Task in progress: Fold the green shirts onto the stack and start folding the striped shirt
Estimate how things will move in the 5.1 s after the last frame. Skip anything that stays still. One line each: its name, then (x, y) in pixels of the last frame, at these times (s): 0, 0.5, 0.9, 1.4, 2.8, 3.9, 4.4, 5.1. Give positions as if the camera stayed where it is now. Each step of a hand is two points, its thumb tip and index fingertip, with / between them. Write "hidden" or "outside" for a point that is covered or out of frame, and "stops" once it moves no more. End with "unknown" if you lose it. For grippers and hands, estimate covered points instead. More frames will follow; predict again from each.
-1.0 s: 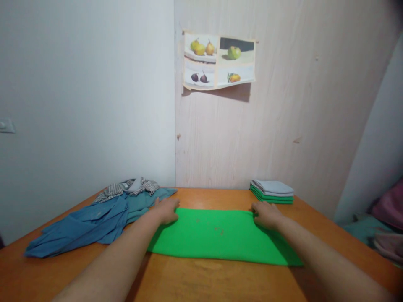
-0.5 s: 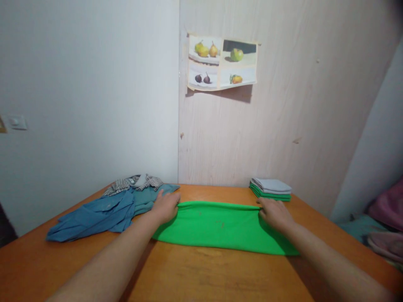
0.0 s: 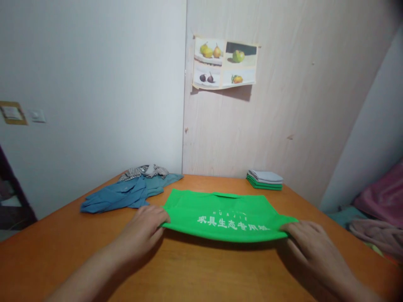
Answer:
green shirt with white lettering: (222, 216) (227, 241) (230, 246) (229, 248) (229, 248) (229, 241) (228, 242) (223, 235)
left hand: (163, 226)/(167, 231) (148, 269)/(152, 275) (148, 279)/(146, 283) (160, 263)/(159, 261) (158, 290)/(162, 283) (169, 253)/(159, 262) (163, 243)/(152, 248) (187, 254)/(184, 233)
right hand: (288, 240)/(282, 236) (312, 291)/(297, 271) outside/(317, 293) (316, 289)/(311, 282) outside/(313, 287) (313, 265)/(312, 270) (308, 263)/(311, 262) (311, 253)/(307, 249)

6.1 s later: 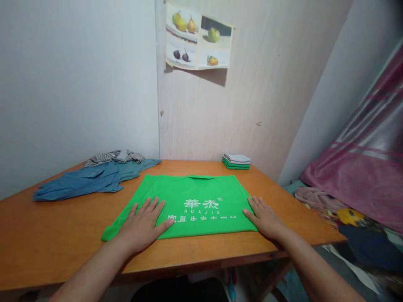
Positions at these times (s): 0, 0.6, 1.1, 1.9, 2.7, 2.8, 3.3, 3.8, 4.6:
left hand: (171, 222)/(164, 204) (193, 222)/(186, 204) (199, 220)/(195, 205) (160, 217)/(155, 204) (147, 222)/(146, 206) (141, 226)/(142, 213) (123, 246)/(131, 235) (125, 238)/(132, 235) (130, 221)/(132, 225)
right hand: (243, 211)/(248, 199) (218, 217)/(220, 199) (203, 216)/(206, 201) (226, 214)/(230, 201) (255, 211)/(256, 199) (262, 213)/(261, 203) (270, 232)/(262, 224) (265, 225)/(263, 226) unknown

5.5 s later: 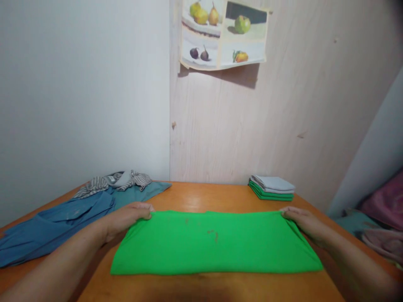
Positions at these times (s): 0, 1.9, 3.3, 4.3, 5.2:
green shirt with white lettering: (217, 242) (215, 241) (208, 264) stops
left hand: (152, 219)/(151, 221) (149, 220)/(150, 221) (145, 242)/(148, 229) (200, 239)/(202, 240) (204, 234)/(202, 234)
right hand: (282, 214)/(280, 217) (273, 223)/(276, 225) (262, 243)/(260, 228) (223, 235)/(219, 234) (212, 231)/(211, 231)

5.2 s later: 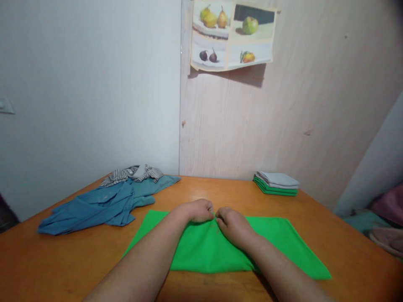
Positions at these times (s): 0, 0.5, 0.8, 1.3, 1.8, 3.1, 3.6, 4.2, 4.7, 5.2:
left hand: (211, 221)/(210, 220) (188, 223)/(179, 219) (169, 222)/(163, 221) (164, 220)/(157, 219) (162, 207)/(160, 210) (230, 234)/(225, 218) (237, 243)/(225, 218) unknown
right hand: (219, 218)/(218, 218) (219, 221)/(219, 222) (220, 221)/(219, 222) (220, 221)/(219, 221) (220, 222)/(219, 222) (263, 197)/(259, 196) (284, 219)/(287, 223) (280, 217)/(282, 219) (276, 213)/(279, 216) (276, 212)/(285, 214)

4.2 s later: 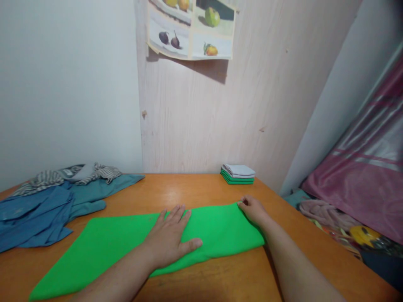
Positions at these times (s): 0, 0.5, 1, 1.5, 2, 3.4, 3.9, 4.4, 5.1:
right hand: (239, 204)/(241, 205) (236, 201)/(239, 204) (236, 200)/(243, 201) (199, 228)/(199, 210) (207, 220)/(210, 204) (226, 217)/(233, 204) (211, 209)/(215, 198) unknown

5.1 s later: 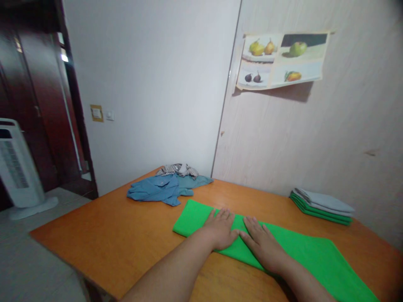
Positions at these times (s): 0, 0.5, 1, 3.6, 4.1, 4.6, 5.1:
green shirt with white lettering: (244, 240) (244, 240) (244, 240) (259, 244) (262, 245) (278, 250) (282, 250)
left hand: (242, 232)/(236, 215) (225, 216)/(214, 205) (212, 219)/(202, 205) (192, 211)/(188, 207) (193, 204)/(192, 205) (220, 209)/(217, 206) (231, 222)/(228, 216)

